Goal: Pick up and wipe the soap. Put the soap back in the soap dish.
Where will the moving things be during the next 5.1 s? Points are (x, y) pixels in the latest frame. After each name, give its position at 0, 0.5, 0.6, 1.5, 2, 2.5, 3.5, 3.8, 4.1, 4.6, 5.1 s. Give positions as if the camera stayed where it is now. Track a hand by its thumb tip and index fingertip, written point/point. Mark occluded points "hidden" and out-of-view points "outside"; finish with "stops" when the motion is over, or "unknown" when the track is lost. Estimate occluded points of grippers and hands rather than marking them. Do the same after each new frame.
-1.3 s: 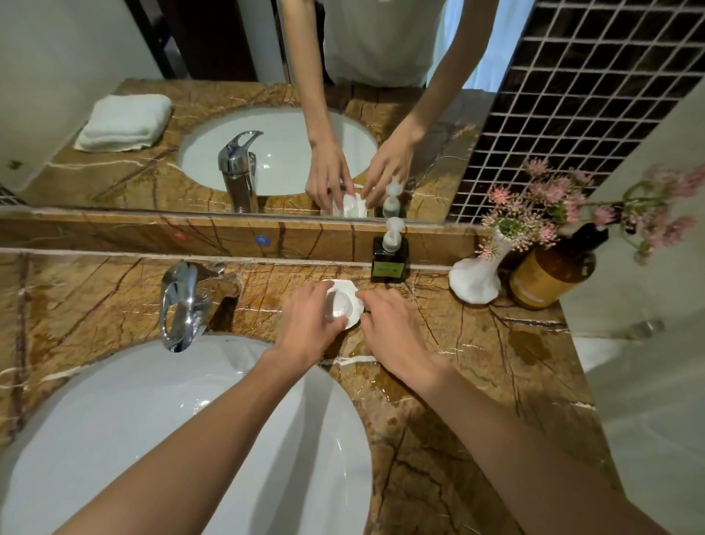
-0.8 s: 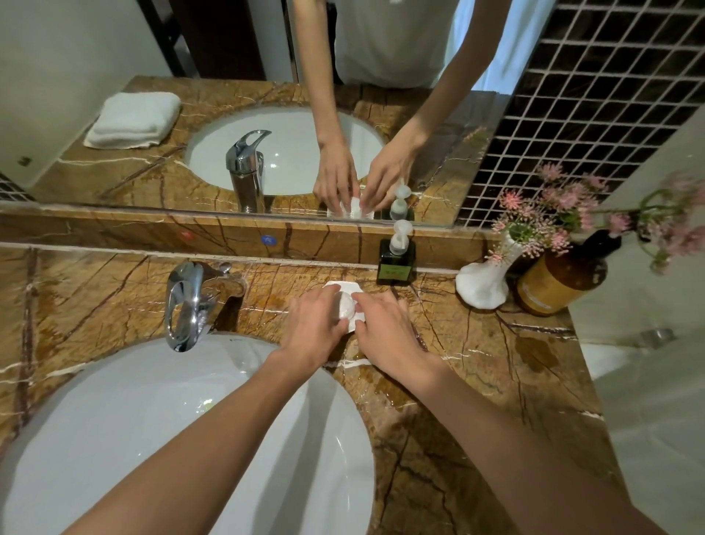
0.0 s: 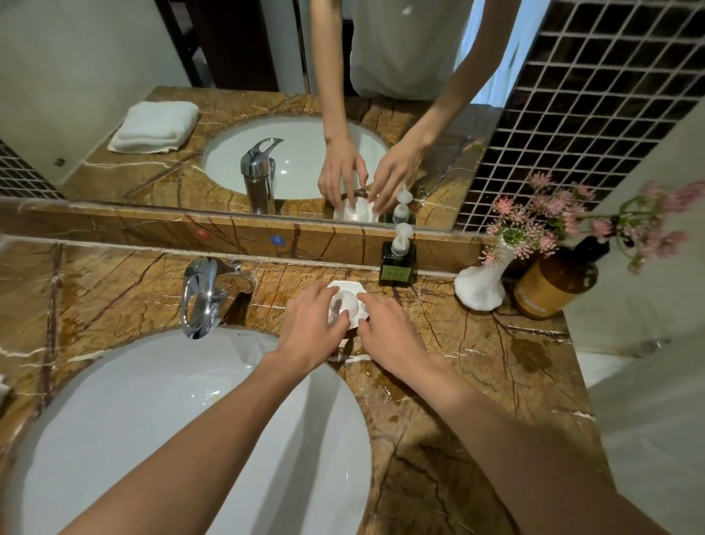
left hand: (346, 309)/(335, 286) (297, 365)/(289, 324) (277, 384)/(264, 342) outside outside outside outside outside outside outside outside
right hand: (363, 317)/(356, 291) (325, 361)/(324, 328) (303, 381)/(306, 348) outside outside outside outside outside outside outside outside

